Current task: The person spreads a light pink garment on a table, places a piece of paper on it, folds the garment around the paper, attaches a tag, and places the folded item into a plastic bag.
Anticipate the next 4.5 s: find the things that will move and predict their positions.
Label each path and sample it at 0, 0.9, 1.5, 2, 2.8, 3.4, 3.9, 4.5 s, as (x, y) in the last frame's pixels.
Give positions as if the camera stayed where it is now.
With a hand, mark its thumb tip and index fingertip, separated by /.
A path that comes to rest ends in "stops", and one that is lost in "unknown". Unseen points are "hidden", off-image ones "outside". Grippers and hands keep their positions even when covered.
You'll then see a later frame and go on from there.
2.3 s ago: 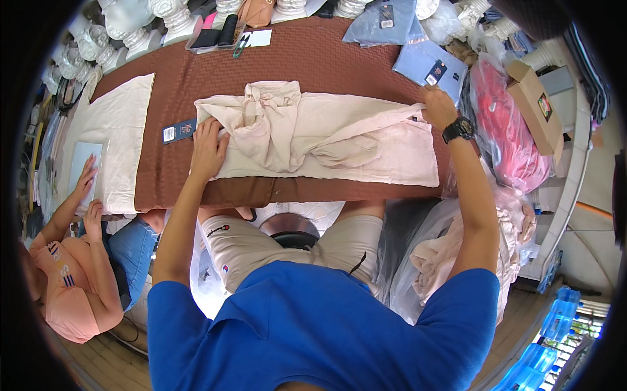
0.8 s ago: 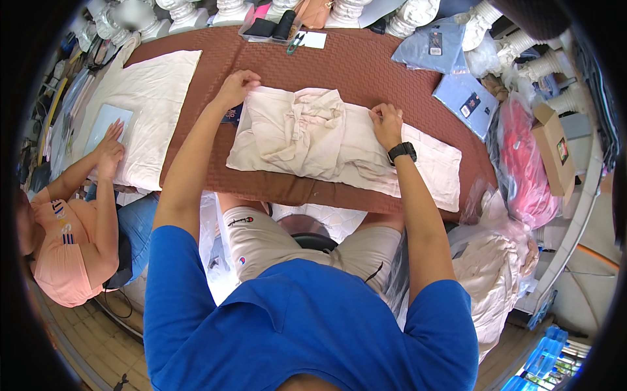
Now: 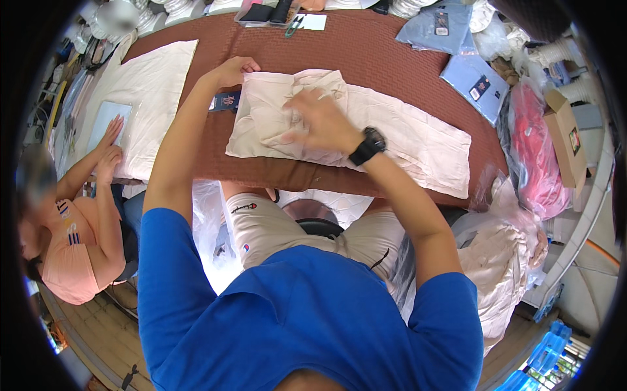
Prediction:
light pink garment: (348, 127) (349, 123) (349, 121) (351, 123) (357, 129) (348, 122) (353, 128) (363, 131)
left hand: (249, 81)/(259, 72) (245, 102)/(241, 101) (252, 104)/(242, 101) (244, 81)/(245, 69) (259, 68)/(262, 61) (272, 95)/(277, 94) (282, 94)/(278, 88) (318, 107)/(318, 82)
right hand: (297, 124)/(300, 105) (268, 110)/(272, 99) (277, 90)/(285, 89) (291, 102)/(289, 93) (369, 87)/(368, 75) (385, 59)/(391, 57) (431, 113)/(436, 109) (417, 128)/(433, 114)

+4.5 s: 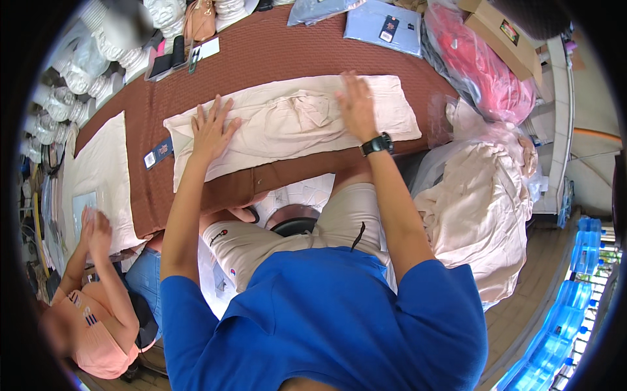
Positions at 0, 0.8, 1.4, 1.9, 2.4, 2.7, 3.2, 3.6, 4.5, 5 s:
light pink garment: (292, 121) (294, 123) (290, 125) (292, 121) (271, 125) (267, 126) (262, 130) (264, 128) (221, 141) (216, 144)
right hand: (338, 94)/(347, 74) (383, 87)/(395, 78) (391, 101)/(407, 95) (381, 81)/(393, 65) (355, 90)/(354, 88) (340, 89)/(338, 78) (328, 90)/(330, 73) (336, 84)/(345, 80) (175, 115)/(179, 116) (177, 118)/(177, 112)

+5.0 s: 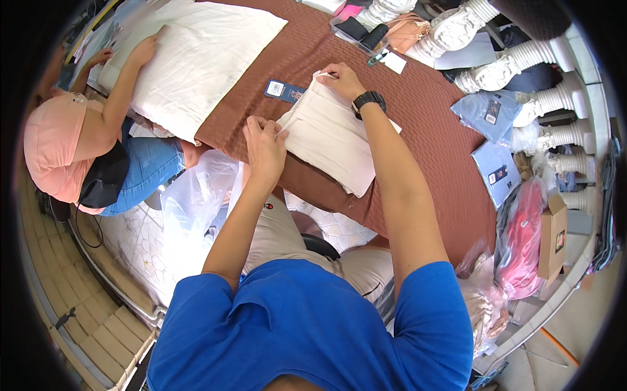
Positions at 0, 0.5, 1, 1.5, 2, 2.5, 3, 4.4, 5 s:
light pink garment: (331, 135) (330, 132) (472, 99) (381, 163) (392, 173) (392, 172) (394, 175) (415, 160) (381, 158)
left hand: (285, 130)/(278, 126) (281, 123)/(277, 117) (457, 45)/(458, 40) (388, 112)/(394, 105) (372, 209)/(370, 205) (374, 208)/(368, 207) (367, 198)/(371, 190) (374, 140)/(388, 142) (372, 104)/(363, 100)
right hand: (318, 79)/(321, 74) (325, 69)/(330, 68) (523, 113)/(519, 110) (435, 146)/(441, 144) (398, 197)/(399, 186) (387, 198)/(389, 187) (385, 198)/(387, 184) (435, 207)/(440, 204) (430, 158)/(435, 158)

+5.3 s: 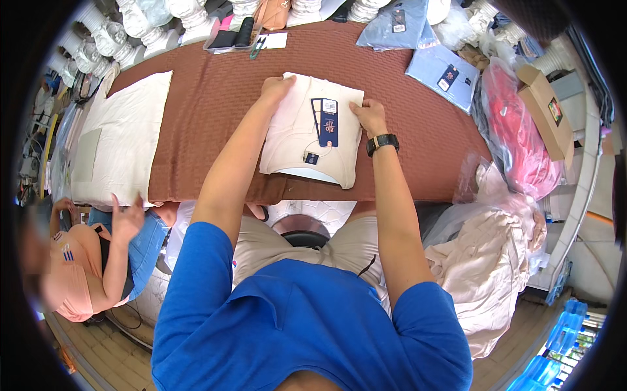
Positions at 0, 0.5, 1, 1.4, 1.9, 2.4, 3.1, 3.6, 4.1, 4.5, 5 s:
left hand: (297, 75)/(294, 85) (306, 72)/(295, 76) (301, 84)/(295, 72) (274, 123)/(264, 115) (280, 166)/(277, 146) (288, 168)/(289, 157) (299, 172)/(307, 161) (282, 170)/(285, 164) (296, 172)/(300, 167) (295, 176)/(297, 171) (295, 173)/(299, 162)
right hand: (354, 103)/(359, 105) (362, 87)/(370, 86) (359, 92)/(365, 89) (365, 123)/(368, 128) (348, 163)/(359, 147) (336, 182)/(335, 176) (325, 178)/(319, 168) (332, 182)/(329, 173) (331, 180)/(327, 175) (329, 183)/(325, 178) (302, 128)/(305, 106)

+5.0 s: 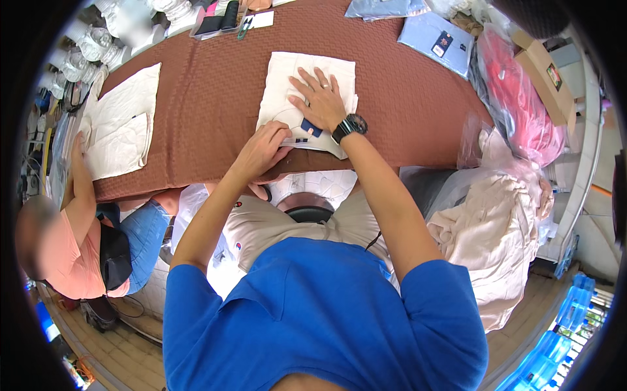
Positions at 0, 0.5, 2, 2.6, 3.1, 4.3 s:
green thread snips: (244, 28) (244, 28) (326, 34) (323, 75) (318, 77) (325, 66)
left hand: (288, 147)/(291, 134) (289, 152)/(287, 139) (297, 76)/(303, 68) (304, 71)/(304, 70) (306, 74)/(306, 72) (309, 63)/(306, 67)
right hand: (291, 101)/(293, 79) (306, 97)/(305, 79) (321, 39)/(321, 44) (317, 80)/(321, 75) (315, 81)/(318, 78) (319, 70)/(322, 67)

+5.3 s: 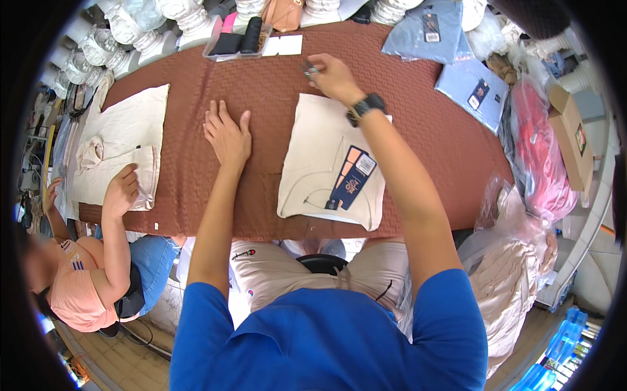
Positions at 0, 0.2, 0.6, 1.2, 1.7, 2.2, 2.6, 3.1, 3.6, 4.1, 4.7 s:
light pink garment: (331, 161) (331, 161) (331, 161) (336, 152) (334, 154) (339, 147) (334, 147) stops
navy hang tag: (353, 179) (353, 179) (353, 179) (359, 177) (324, 146) (331, 155) stops
green thread snips: (312, 69) (291, 52) (281, 50) stops
clear plastic bag: hidden hidden hidden hidden hidden hidden hidden (496, 195) (432, 84) (344, 90) (343, 111)
left hand: (247, 110)/(222, 100) (252, 110)/(228, 100) (250, 116)/(247, 107) (352, 186)/(342, 155) (319, 143)/(312, 133) (327, 171)/(326, 153) (322, 183)/(321, 167) (314, 201)/(317, 191) (288, 158)/(267, 151) (342, 161)/(328, 138) (334, 156)/(333, 139)
right hand: (314, 72)/(311, 60) (291, 55)/(292, 40) (393, 126)/(397, 114) (373, 178)/(386, 156) (368, 182)/(379, 163) (351, 198)/(352, 188) (471, 159)/(471, 154) (485, 201)/(486, 197) (515, 36)/(519, 35) (392, 127)/(401, 135) (314, 179)/(310, 161)

